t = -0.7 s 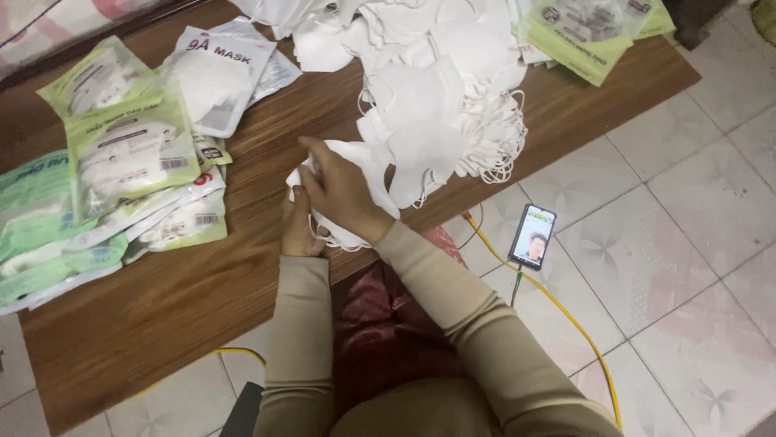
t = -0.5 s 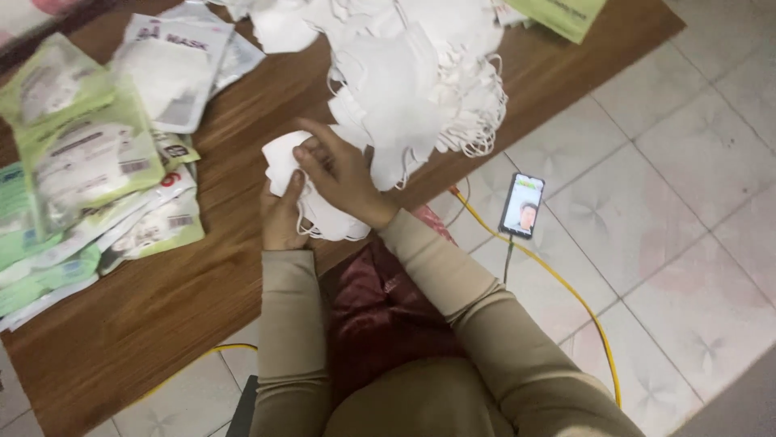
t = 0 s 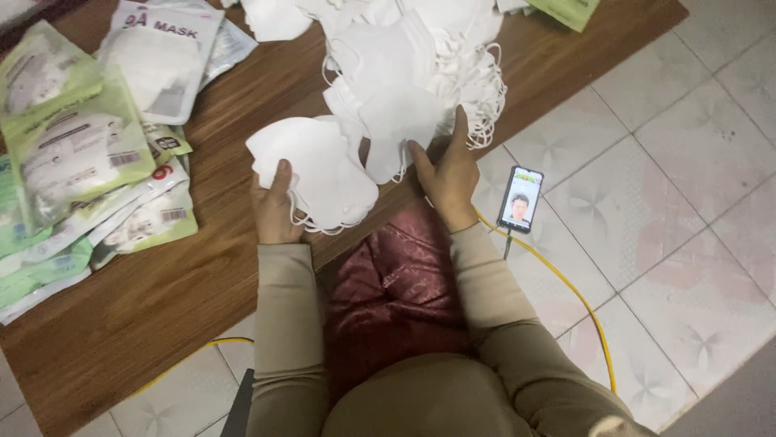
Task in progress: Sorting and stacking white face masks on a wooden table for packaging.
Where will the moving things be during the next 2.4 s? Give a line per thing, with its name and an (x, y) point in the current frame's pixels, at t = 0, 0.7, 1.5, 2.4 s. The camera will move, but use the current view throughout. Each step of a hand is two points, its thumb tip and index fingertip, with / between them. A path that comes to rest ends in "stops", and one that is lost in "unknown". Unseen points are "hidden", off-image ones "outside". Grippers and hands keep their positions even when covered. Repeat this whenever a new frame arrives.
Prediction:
stack of white face masks: (315, 170) (293, 170) (322, 169) (325, 173)
white face mask: (398, 129) (317, 140) hidden hidden
white face mask: (386, 61) (386, 61) (379, 69) (318, 164)
left hand: (284, 164)/(274, 158) (285, 164)/(282, 160) (286, 165)/(285, 158) (288, 167)/(289, 163)
right hand: (409, 145)/(463, 108) (308, 177)/(306, 159) (410, 79)/(426, 75) (430, 115)/(398, 77)

